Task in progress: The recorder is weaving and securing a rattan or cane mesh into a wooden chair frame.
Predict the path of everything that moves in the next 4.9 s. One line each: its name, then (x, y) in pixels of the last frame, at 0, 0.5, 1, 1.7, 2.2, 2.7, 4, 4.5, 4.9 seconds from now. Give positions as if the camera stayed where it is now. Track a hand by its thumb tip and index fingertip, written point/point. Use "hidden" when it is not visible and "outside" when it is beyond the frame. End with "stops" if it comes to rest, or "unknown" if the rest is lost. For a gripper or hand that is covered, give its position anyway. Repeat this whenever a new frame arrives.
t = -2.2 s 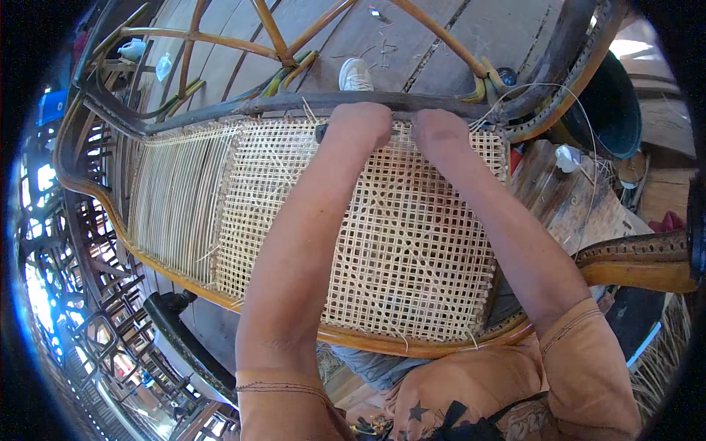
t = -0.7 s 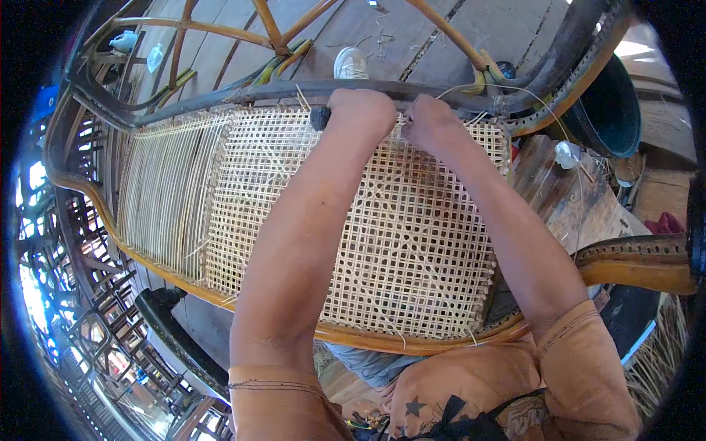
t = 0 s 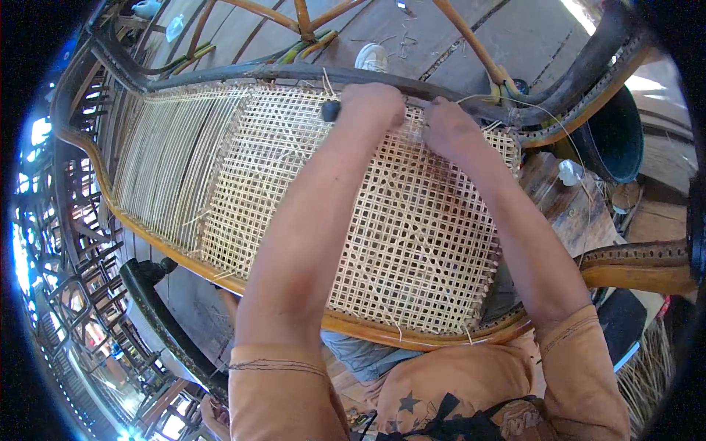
black-handled knife: (331, 110) (272, 154) (263, 157) (327, 111) (318, 127) (296, 121) (365, 150) (320, 182) (242, 245)
long rattan strand: (507, 99) (501, 94) (504, 91) (506, 92) (504, 89) (504, 91) (535, 115) (374, 118) (329, 167)
left hand: (391, 119)/(380, 112) (351, 127)/(332, 128) (365, 118)/(336, 135) (382, 117)/(379, 114) (386, 131)/(379, 123) (360, 115)/(354, 110) (391, 108)/(385, 124) (352, 142)/(352, 154) (269, 204)/(264, 217)
right hand: (428, 124)/(431, 121) (424, 119)/(425, 117) (379, 116)/(380, 111) (421, 127)/(422, 128) (413, 123)/(422, 121) (412, 121)/(410, 117) (449, 103)/(452, 90) (447, 107)/(451, 91) (446, 110)/(445, 89)

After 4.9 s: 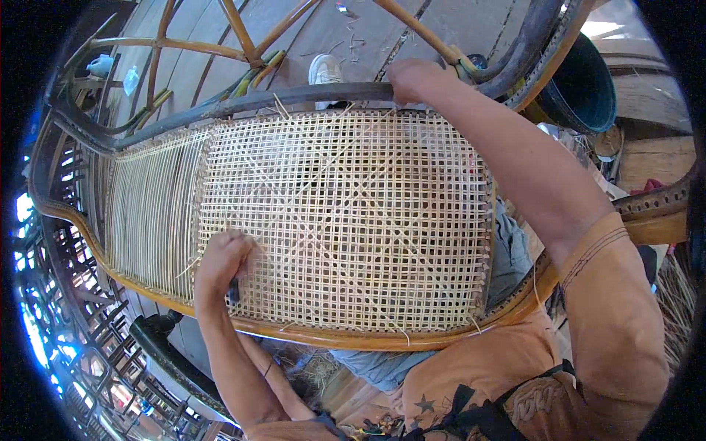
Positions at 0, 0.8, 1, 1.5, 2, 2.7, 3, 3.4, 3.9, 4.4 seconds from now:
black-handled knife: (234, 287) hidden hidden hidden hidden (397, 258) (447, 278) (442, 284) (439, 290) (435, 295)
long rattan strand: (298, 193) (266, 277) (267, 274) (357, 51) (585, 108) (481, 73) (444, 77) (434, 79) (403, 102) (408, 97)
left hand: (250, 241)/(249, 255) (204, 292)/(200, 291) (202, 294)/(199, 294) (201, 284)/(203, 290) (199, 286)/(200, 282) (408, 246)/(410, 223) (332, 164)/(313, 162) (323, 156)/(311, 178) (181, 316)/(181, 328) (276, 159)/(275, 151)
right hand: (404, 106)/(398, 84) (417, 88)/(415, 78) (421, 87)/(422, 75) (400, 18)/(413, 16) unknown

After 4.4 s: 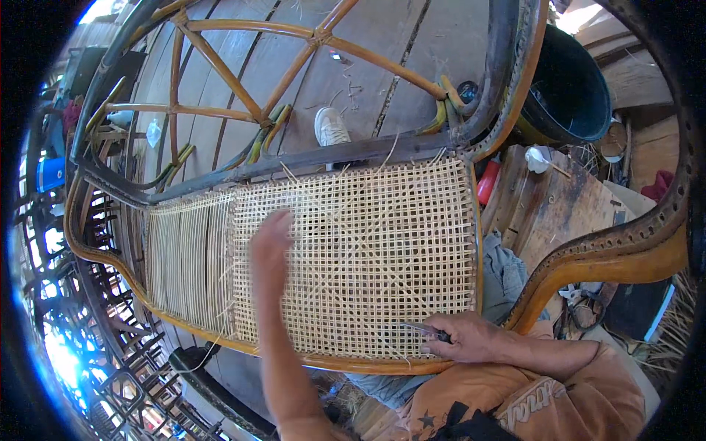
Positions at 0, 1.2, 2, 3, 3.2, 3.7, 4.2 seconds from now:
black-handled knife: (429, 332) (428, 342) (433, 328) (404, 162) (437, 183) (441, 174) (439, 172)
left hand: (281, 229)/(282, 218) (348, 170)/(340, 180) (362, 172)/(354, 178) (363, 169)/(359, 170) (365, 168)/(360, 168) (370, 164)/(364, 166) (362, 166)/(361, 164)
right hand: (425, 353)/(428, 335) (424, 361)/(422, 340) (423, 350)/(429, 336) (402, 170)/(416, 173) (411, 175)/(424, 174) (417, 170)/(427, 174) (415, 169)/(423, 166)

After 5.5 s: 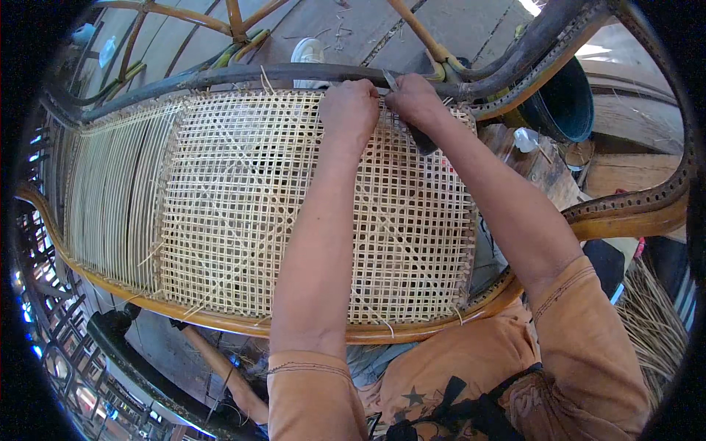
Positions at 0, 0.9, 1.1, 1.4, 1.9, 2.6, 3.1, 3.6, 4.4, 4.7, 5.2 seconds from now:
black-handled knife: (411, 121) (439, 78) (431, 72) (443, 86) (418, 84) (393, 80) (350, 159) (294, 278) (309, 273) (357, 110) (389, 141)
long rattan strand: (381, 97) (401, 86) (397, 88) (398, 87) (388, 96) (295, 148) hidden hidden hidden hidden (391, 92)
left hand: (371, 95)/(367, 92) (308, 145)/(291, 144) (307, 148)/(281, 165) (282, 143)/(270, 174) (253, 164)/(235, 194) (235, 180)/(219, 210) (329, 268)/(300, 243) (318, 267)/(305, 262) (314, 266)/(314, 248) (347, 133)/(335, 110) (332, 97)/(326, 96)
right hand: (393, 99)/(396, 99) (426, 73)/(429, 71) (424, 77)/(430, 77) (423, 73)/(429, 77) (403, 81)/(409, 82) (393, 83)/(395, 82) (264, 260)/(274, 248) (308, 228)/(310, 232) (322, 129)/(325, 112) (361, 121)/(335, 129) (390, 112)/(377, 121)

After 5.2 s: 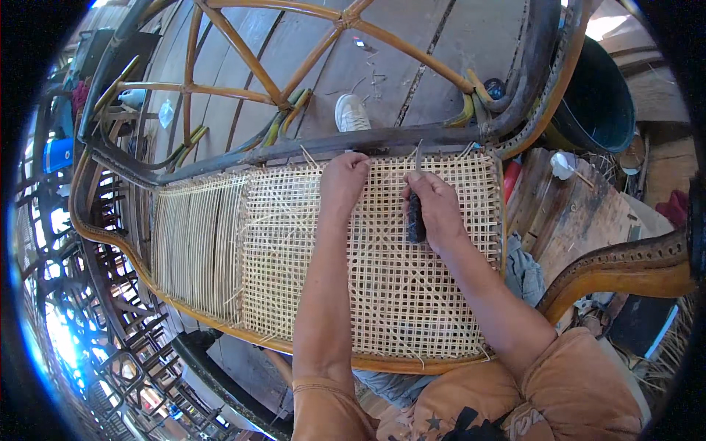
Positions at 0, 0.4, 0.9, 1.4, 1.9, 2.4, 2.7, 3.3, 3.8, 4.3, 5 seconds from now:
black-handled knife: (416, 201) (406, 205) (405, 207) (403, 204) (405, 207) (395, 161) (366, 140) (362, 138) (360, 144) (379, 211) (412, 341)
left hand: (365, 161)/(361, 159) (354, 161)/(355, 167) (352, 165)/(351, 170) (357, 160)/(348, 168) (351, 159)/(346, 163) (358, 164)/(355, 161) (359, 160)/(356, 157) (357, 153)/(353, 153) (349, 149)/(349, 147) (329, 177)/(327, 176) (434, 336)/(422, 329)
right hand: (411, 174)/(403, 183) (399, 182)/(399, 196) (396, 188)/(398, 202) (396, 186)/(397, 200) (396, 188)/(399, 202) (387, 167)/(400, 171) (381, 150)/(386, 147) (380, 148)/(381, 145) (379, 151)/(384, 147) (378, 151)/(382, 147) (527, 337)/(523, 323)

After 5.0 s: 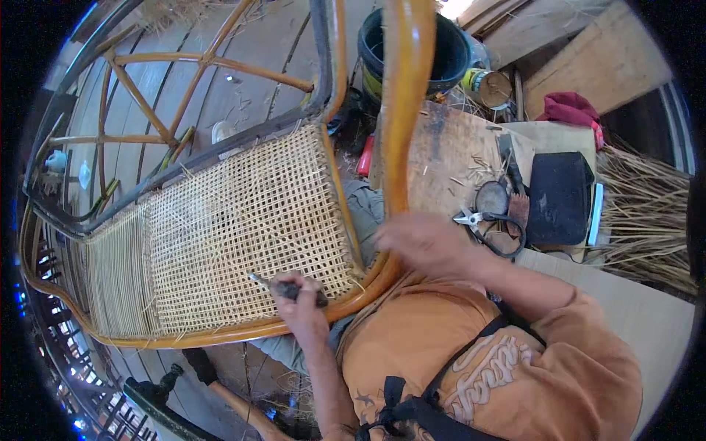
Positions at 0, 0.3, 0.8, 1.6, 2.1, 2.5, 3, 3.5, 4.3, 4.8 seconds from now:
black-handled knife: (287, 290) (295, 296) (303, 286) hidden hidden hidden (216, 241) (177, 285) (173, 429) (164, 275)
loop-handled shears: (491, 229) (474, 226) (483, 227) (252, 196) (244, 188) (244, 184) (408, 258) (479, 228) (462, 235) (440, 244)
long rattan strand: hidden hidden hidden hidden hidden hidden hidden hidden (151, 380) (184, 110)
left hand: (305, 280)/(291, 277) (285, 274)/(293, 285) (295, 258)/(304, 256) (224, 147)/(222, 150) (225, 157)/(222, 163) (215, 159)/(213, 164) (194, 215)/(199, 215) (155, 269)/(162, 268) (149, 424)/(157, 421) (132, 256)/(142, 257)
right hand: (386, 244)/(380, 236) (476, 231)/(482, 203) (491, 232)/(491, 204) (242, 169)/(247, 192) (232, 173)/(239, 189) (228, 172)/(235, 187) (408, 278)/(415, 255) (479, 230)/(489, 212) (242, 184)/(242, 177) (176, 26)/(177, 20)

